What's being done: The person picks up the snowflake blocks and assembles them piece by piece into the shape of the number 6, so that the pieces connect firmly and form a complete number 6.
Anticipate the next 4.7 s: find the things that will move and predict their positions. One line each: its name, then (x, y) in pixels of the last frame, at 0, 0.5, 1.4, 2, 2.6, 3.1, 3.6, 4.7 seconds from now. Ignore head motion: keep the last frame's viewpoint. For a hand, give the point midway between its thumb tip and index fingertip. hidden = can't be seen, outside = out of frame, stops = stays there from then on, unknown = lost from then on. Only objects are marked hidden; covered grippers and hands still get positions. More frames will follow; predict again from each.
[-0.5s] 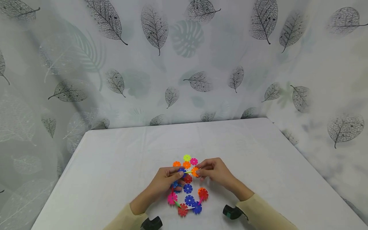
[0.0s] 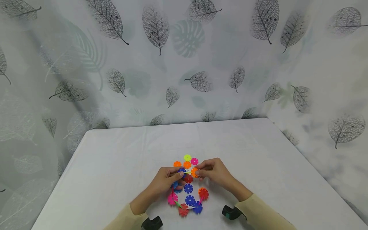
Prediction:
curved chain of multicolored snowflake blocks: (185, 195) (184, 195) (178, 195) (177, 194) (177, 194) (178, 195) (178, 195) (184, 196)
orange snowflake block: (195, 172) (190, 173) (179, 168) (178, 167) (177, 167) (179, 168) (181, 168) (185, 169)
orange snowflake block: (202, 190) (202, 190) (202, 190) (202, 190) (204, 189) (207, 180) (196, 169) (193, 171)
left hand: (186, 171) (187, 171) (177, 166) (175, 164) (175, 165) (177, 166) (178, 165) (183, 167)
right hand: (196, 171) (194, 169) (208, 166) (207, 177) (204, 188) (209, 181) (196, 173) (195, 174)

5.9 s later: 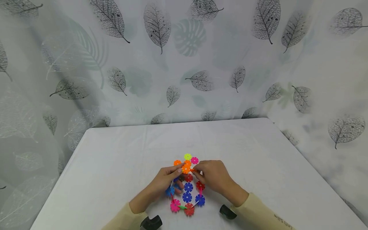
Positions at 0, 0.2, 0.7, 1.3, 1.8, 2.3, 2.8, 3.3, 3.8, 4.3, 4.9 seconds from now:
orange snowflake block: (186, 169) (185, 168) (185, 169) (186, 170) (185, 170) (185, 170) (185, 169) (182, 168) (194, 170) stops
orange snowflake block: (193, 170) (192, 170) (193, 170) (192, 171) (192, 173) (192, 172) (191, 171) (189, 169) (190, 165) (190, 165) (194, 162)
right hand: (195, 173) (194, 173) (194, 173) (193, 173) (196, 169) (205, 164) (209, 172) (204, 167) (197, 160) (196, 159) (194, 166)

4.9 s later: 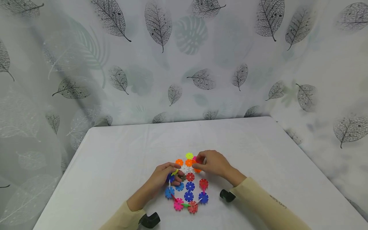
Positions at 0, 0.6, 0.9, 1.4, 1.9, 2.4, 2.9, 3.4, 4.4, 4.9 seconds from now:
orange snowflake block: (197, 169) (197, 166) (196, 166) (192, 164) (184, 169) stops
orange snowflake block: (195, 162) (193, 159) (192, 159) (194, 162) (190, 166) (187, 167) (189, 166) stops
left hand: (180, 168) (180, 167) (181, 166) (181, 166) (182, 166) (181, 166) (182, 167) (182, 171) (185, 173) (181, 168)
right hand: (196, 165) (197, 161) (195, 161) (191, 168) (190, 170) (187, 172) stops

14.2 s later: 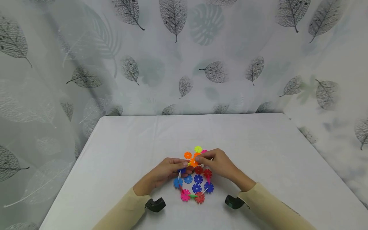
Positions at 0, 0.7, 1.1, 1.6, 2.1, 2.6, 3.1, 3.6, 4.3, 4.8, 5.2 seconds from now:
left hand: (191, 165) (191, 165) (191, 165) (192, 168) (191, 165) (192, 166) (194, 170) (194, 170) (194, 173) (194, 165) (196, 163)

